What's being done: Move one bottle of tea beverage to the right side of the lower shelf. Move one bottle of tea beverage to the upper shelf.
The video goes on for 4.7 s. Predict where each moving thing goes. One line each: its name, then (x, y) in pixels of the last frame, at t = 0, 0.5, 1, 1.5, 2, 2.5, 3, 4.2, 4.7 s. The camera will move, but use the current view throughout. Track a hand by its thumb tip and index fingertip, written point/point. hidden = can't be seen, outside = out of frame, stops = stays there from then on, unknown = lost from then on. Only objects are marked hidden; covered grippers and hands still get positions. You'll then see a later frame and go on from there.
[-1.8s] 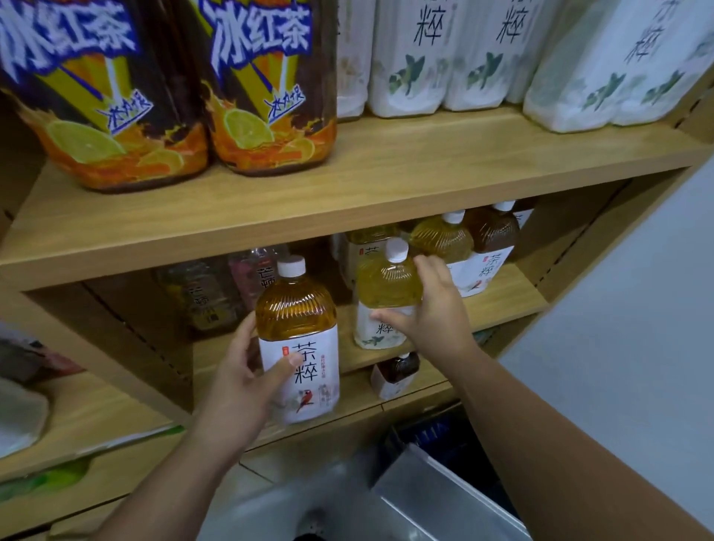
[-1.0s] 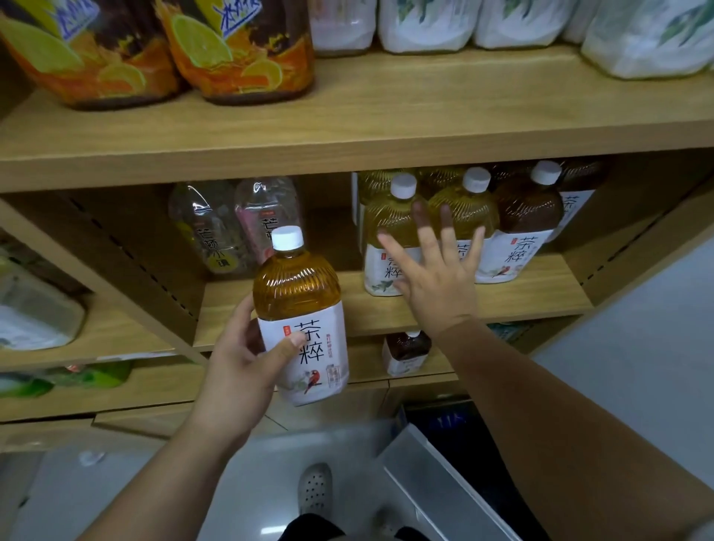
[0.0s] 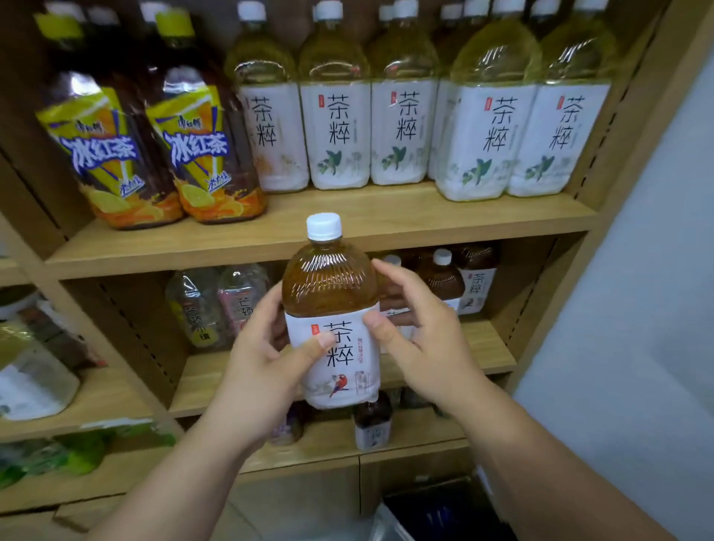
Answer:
amber tea bottle with red bird label: (332, 315) (414, 250) (505, 345) (502, 316) (496, 309) (486, 294) (487, 289) (485, 306) (485, 306)
left hand: (336, 338)/(317, 290) (412, 267)/(396, 215) (503, 357)/(491, 318) (503, 336)/(496, 301) (430, 336)/(436, 303) (404, 346)/(414, 303) (407, 347)/(417, 301) (362, 436)/(349, 399) (366, 428)/(360, 395)
right hand: (369, 309)/(373, 258) (426, 276)/(463, 183) (509, 359)/(534, 310) (483, 352)/(528, 325) (481, 348)/(520, 314) (477, 336)/(501, 299) (462, 337)/(490, 303) (386, 418)/(394, 393) (377, 409)/(381, 398)

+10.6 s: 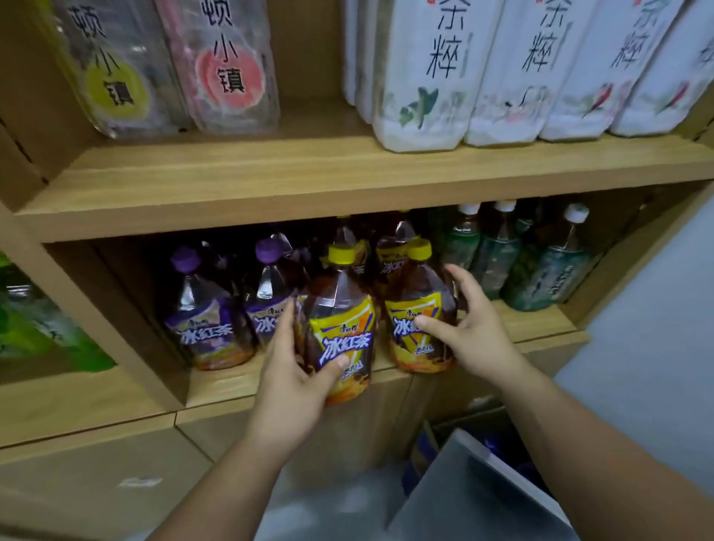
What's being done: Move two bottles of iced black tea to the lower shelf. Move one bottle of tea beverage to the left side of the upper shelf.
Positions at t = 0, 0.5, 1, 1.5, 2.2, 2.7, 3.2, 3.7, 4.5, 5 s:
iced black tea bottle with yellow cap: (338, 326) (358, 330) (353, 308) (352, 289) (349, 288) (352, 290) (351, 300) stops
iced black tea bottle with yellow cap: (421, 309) (423, 310) (425, 303) (426, 304) (408, 279) (408, 285) (415, 289) stops
left hand: (347, 357)/(299, 296) (370, 371)/(312, 312) (358, 340)/(364, 290) (358, 332)/(352, 263) (354, 331)/(348, 265) (362, 346)/(352, 276) (399, 329)/(360, 255) unknown
right hand: (416, 320)/(441, 264) (413, 324)/(453, 272) (422, 317)/(461, 275) (427, 321)/(480, 272) (404, 327)/(410, 265) (403, 341)/(407, 272) (554, 250)/(533, 186) unknown

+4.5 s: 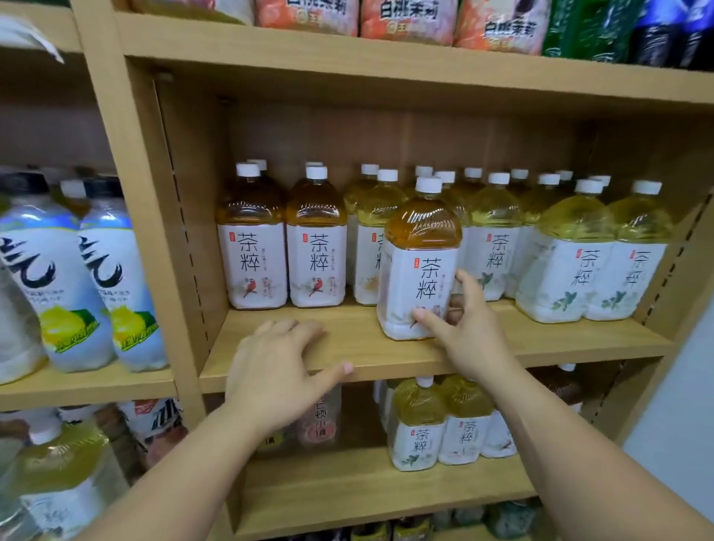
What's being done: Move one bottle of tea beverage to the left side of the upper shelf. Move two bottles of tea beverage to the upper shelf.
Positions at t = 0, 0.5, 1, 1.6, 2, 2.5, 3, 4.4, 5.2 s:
amber tea bottle with red bird label: (418, 262) (324, 262) (319, 255) (311, 255) stops
green tea bottle with leaf label: (67, 480) (67, 480) (67, 480) (67, 480) (67, 480) (67, 480) (96, 471) (88, 478) (70, 506)
left hand: (354, 359)/(325, 322) (297, 296)/(287, 262) (291, 289)/(285, 257) (227, 399)/(218, 375) outside/(57, 534) (29, 510)/(8, 453) (16, 502)/(26, 439) outside outside
right hand: (413, 312)/(442, 271) (325, 319)/(350, 273) (323, 312)/(345, 265) (313, 352)/(340, 302) (214, 493)/(227, 445) (81, 500)/(109, 447) (41, 492)/(80, 446) (42, 494)/(80, 449) (26, 532)/(73, 450)

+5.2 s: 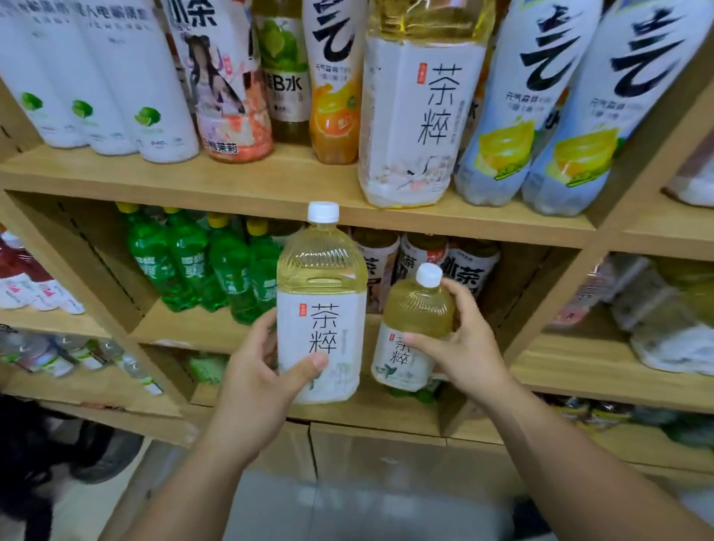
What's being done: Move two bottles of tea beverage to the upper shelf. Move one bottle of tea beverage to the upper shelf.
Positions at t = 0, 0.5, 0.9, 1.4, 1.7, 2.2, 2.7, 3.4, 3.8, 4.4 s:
green tea bottle with leaf label: (321, 305) (524, 362) outside outside outside outside outside stops
green tea bottle with leaf label: (413, 329) (622, 378) outside outside outside outside outside outside stops
left hand: (321, 361)/(301, 314) (532, 426)/(482, 364) outside outside outside outside outside outside outside (484, 229)/(436, 177)
right hand: (404, 340)/(428, 284) (632, 406)/(657, 323) outside outside outside outside outside outside outside (644, 241)/(615, 197)

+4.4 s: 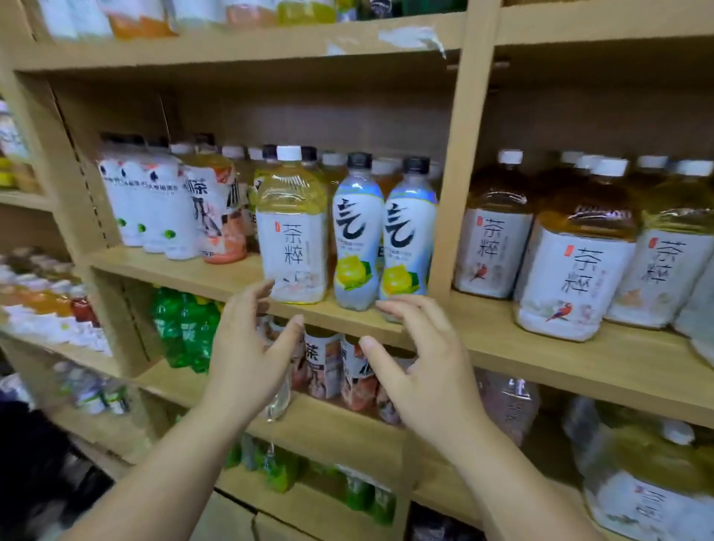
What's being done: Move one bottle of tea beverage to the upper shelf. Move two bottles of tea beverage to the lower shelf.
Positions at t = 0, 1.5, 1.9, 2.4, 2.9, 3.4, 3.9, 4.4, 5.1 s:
amber tea bottle with red bird label: (578, 252) (578, 252) (578, 252) (578, 252) (579, 245) (585, 246) (626, 255) stops
yellow tea bottle with crane and blossom label: (292, 226) (413, 207) (698, 285) outside (689, 276) (692, 266) (689, 276) stops
left hand: (300, 316)/(275, 280) (370, 266)/(354, 199) (653, 338)/(626, 265) (699, 338)/(648, 273) (671, 322)/(530, 246) (639, 322)/(545, 248) outside/(646, 188) outside outside
right hand: (367, 334)/(374, 305) (400, 280)/(444, 208) (707, 356)/outside outside (695, 319)/outside (697, 311)/outside outside outside outside

